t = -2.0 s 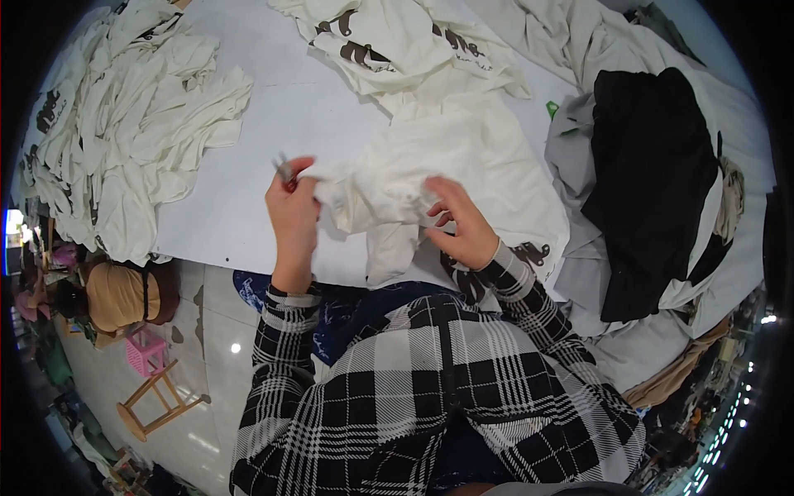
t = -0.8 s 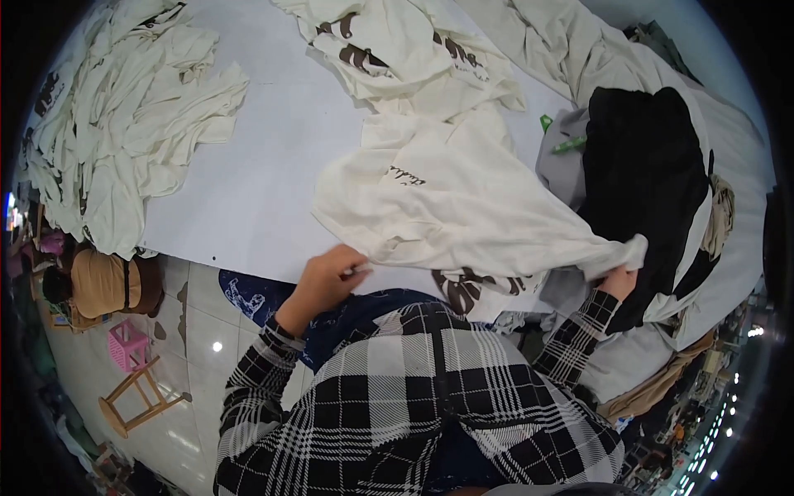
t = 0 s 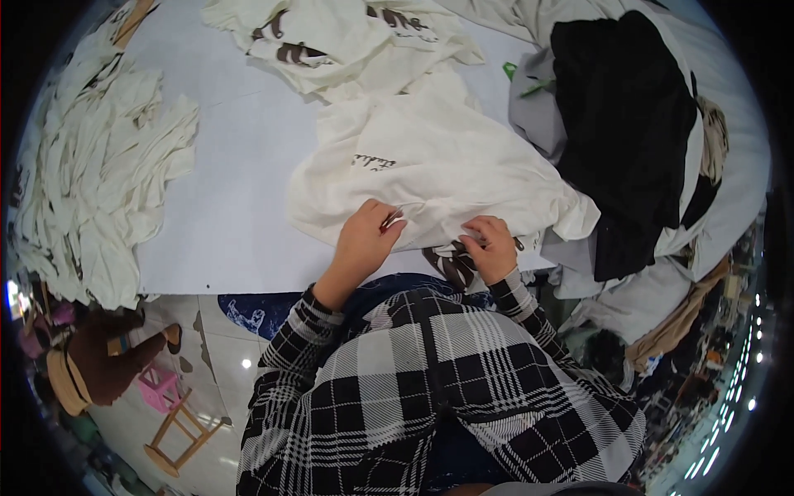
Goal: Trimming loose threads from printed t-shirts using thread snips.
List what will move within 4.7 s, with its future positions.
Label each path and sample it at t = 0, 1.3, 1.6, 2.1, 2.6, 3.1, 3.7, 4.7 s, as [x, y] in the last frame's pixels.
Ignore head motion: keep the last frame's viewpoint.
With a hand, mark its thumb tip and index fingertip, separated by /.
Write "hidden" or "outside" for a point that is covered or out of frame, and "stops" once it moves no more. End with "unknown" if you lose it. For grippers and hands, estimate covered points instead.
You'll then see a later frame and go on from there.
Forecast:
white printed t-shirt: [428, 180] [456, 180] [457, 181] [457, 179] stops
red-handled thread snips: [390, 222] [418, 213] [416, 211] [419, 212] [414, 212] [445, 220] [446, 218] [423, 197]
left hand: [404, 224]/[396, 217] [437, 225]/[437, 220] [435, 222]/[433, 221] [437, 224]/[432, 225] [433, 220]/[426, 201] [439, 231]/[439, 213] [438, 228]/[440, 211] [444, 214]/[439, 179]
right hand: [464, 237]/[467, 225] [457, 221]/[456, 218] [458, 226]/[458, 217] [455, 224]/[458, 221] [470, 217]/[468, 216] [466, 211]/[463, 212] [465, 210]/[465, 210] [457, 224]/[460, 205]

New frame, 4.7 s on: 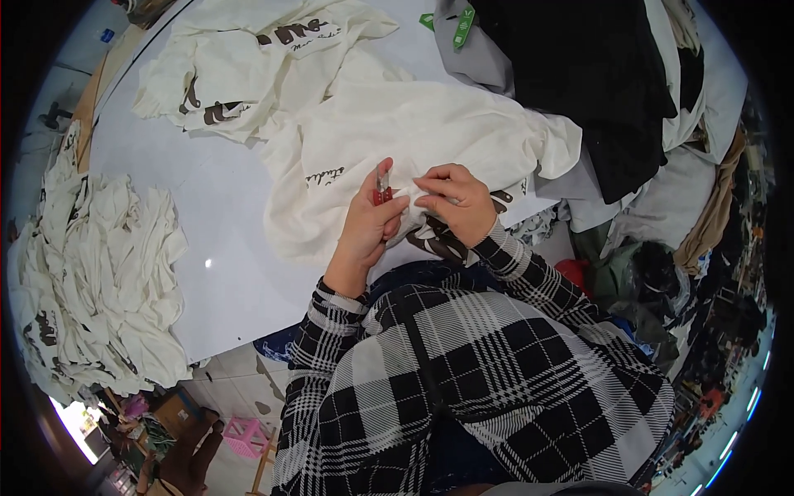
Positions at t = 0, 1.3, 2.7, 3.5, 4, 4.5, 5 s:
white printed t-shirt: [403, 154] [401, 156] [421, 156] [392, 164] [371, 172] [363, 172] [357, 173]
red-handled thread snips: [382, 190] [407, 210] [382, 213] [342, 172] [353, 216] [377, 204] [381, 203]
left hand: [407, 199]/[394, 164] [403, 223]/[397, 202] [403, 213]/[398, 196] [368, 169]/[362, 158] [381, 205]/[374, 189] [386, 189]/[378, 178] [381, 191]/[390, 199]
right hand: [425, 203]/[420, 183] [424, 189]/[422, 192] [427, 224]/[430, 191] [417, 208]/[404, 165] [413, 203]/[400, 167] [416, 196]/[403, 164] [405, 202]/[393, 170]

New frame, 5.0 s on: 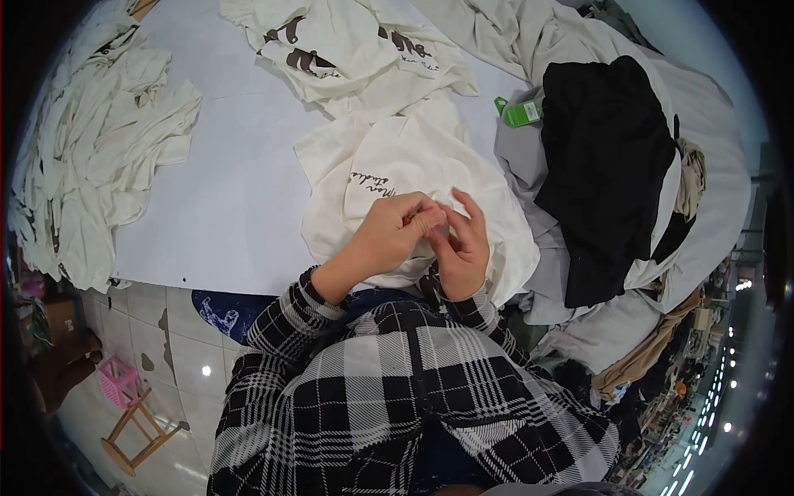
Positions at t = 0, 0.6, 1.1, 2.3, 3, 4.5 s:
left hand: [436, 212]/[434, 223] [423, 220]/[418, 211] [421, 219]/[412, 212] [418, 242]/[411, 213] [417, 239]/[412, 217] [419, 218]/[416, 210]
right hand: [436, 232]/[443, 203] [432, 237]/[450, 200] [433, 234]/[442, 202] [450, 216]/[451, 213] [453, 216]/[454, 214] [433, 230]/[437, 209]

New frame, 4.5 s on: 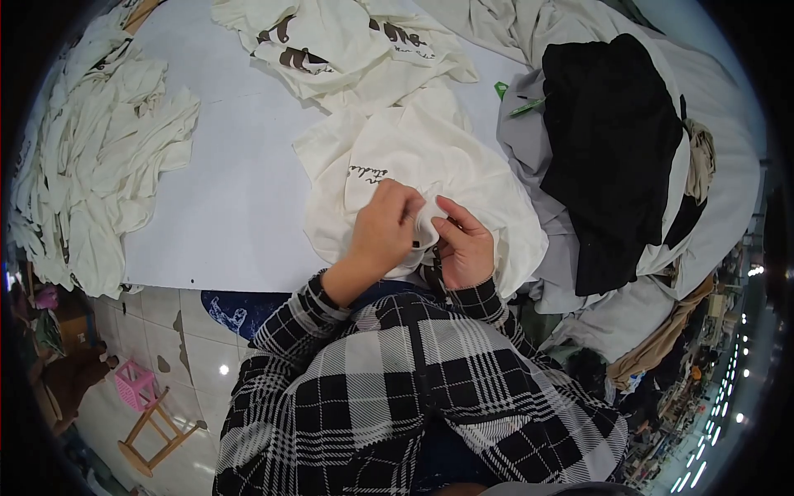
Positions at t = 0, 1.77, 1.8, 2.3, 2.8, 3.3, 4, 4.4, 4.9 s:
red-handled thread snips: [404, 216] [399, 217] [400, 218] [399, 218] [424, 227] [397, 193] [373, 211] [347, 183] [365, 240]
left hand: [419, 208]/[415, 201] [422, 218]/[419, 206] [423, 218]/[420, 206] [423, 229]/[425, 227] [412, 232]/[417, 219] [413, 206]/[413, 211] [397, 213]/[394, 206] [377, 183]/[377, 197] [384, 245]/[377, 229]
right hand: [434, 220]/[437, 198] [437, 216]/[438, 210] [437, 217]/[437, 212] [436, 213]/[434, 205] [429, 228]/[426, 218] [430, 221]/[424, 212] [426, 218]/[424, 208] [429, 218]/[427, 206] [467, 206]/[468, 193]

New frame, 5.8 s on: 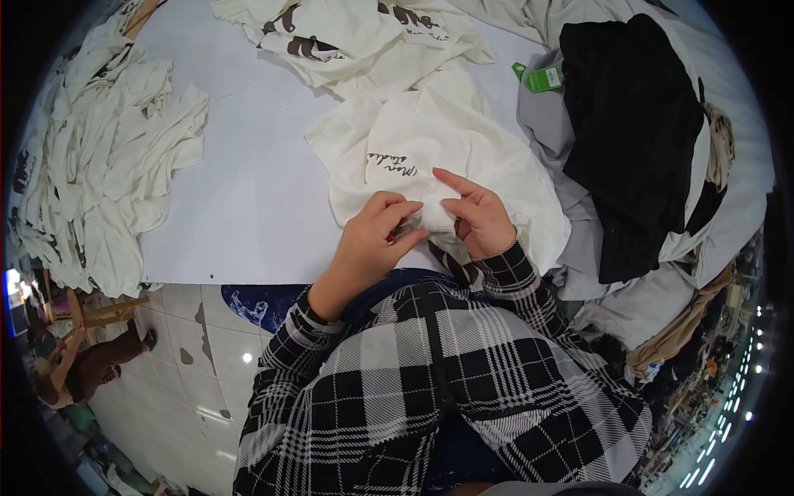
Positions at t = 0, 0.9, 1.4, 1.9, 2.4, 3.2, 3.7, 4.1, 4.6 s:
red-handled thread snips: [404, 227] [422, 219] [413, 228] [410, 221] [407, 215] [384, 192] [430, 200] [355, 164] [347, 174]
left hand: [417, 228]/[418, 207] [422, 207]/[421, 202] [421, 219]/[419, 211] [430, 202]/[427, 201] [411, 229]/[404, 201] [402, 203]/[385, 174] [441, 214]/[439, 180] [380, 156]/[377, 139] [364, 158]/[362, 147]
right hand: [445, 204]/[436, 173] [436, 221]/[432, 173] [435, 221]/[434, 177] [422, 217]/[418, 197] [437, 193]/[434, 190] [438, 202]/[437, 200] [442, 267]/[424, 264] [420, 294]/[419, 281] [504, 175]/[473, 163]

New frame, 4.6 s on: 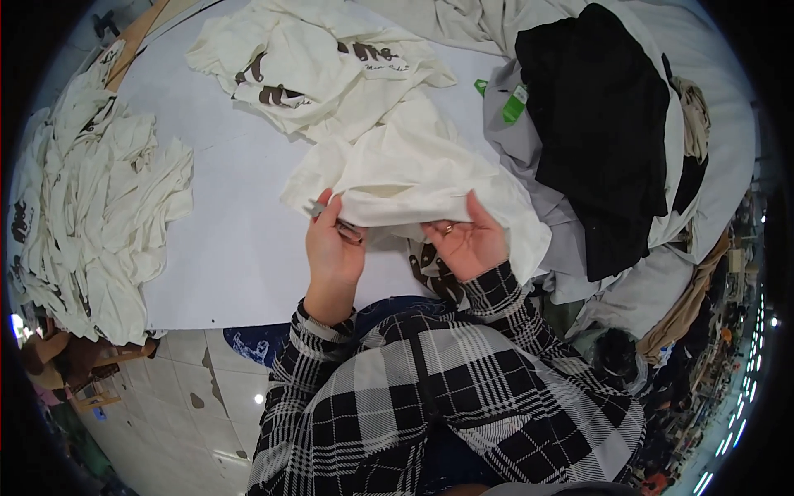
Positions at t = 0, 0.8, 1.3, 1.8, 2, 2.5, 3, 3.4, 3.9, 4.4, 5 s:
red-handled thread snips: [324, 215] [390, 208] [387, 215] [403, 234] [411, 237] [405, 228] [391, 218] [381, 211] [392, 237] [401, 235] [396, 230]
left hand: [337, 198]/[335, 188] [413, 207]/[410, 204] [412, 204]/[409, 206] [425, 234]/[414, 227] [421, 233]/[412, 227] [410, 217]/[406, 213] [419, 238]/[424, 216] [407, 210]/[407, 211] [420, 236]/[411, 234] [413, 232]/[414, 243] [412, 243]/[407, 216]
right hand: [470, 195]/[439, 188] [453, 217]/[441, 199] [447, 219]/[439, 202] [451, 224]/[448, 206] [445, 221]/[444, 202] [445, 219]/[443, 200] [446, 219]/[443, 204] [449, 224]/[448, 211] [439, 226]/[460, 216] [437, 236]/[480, 208] [445, 216]/[441, 213]

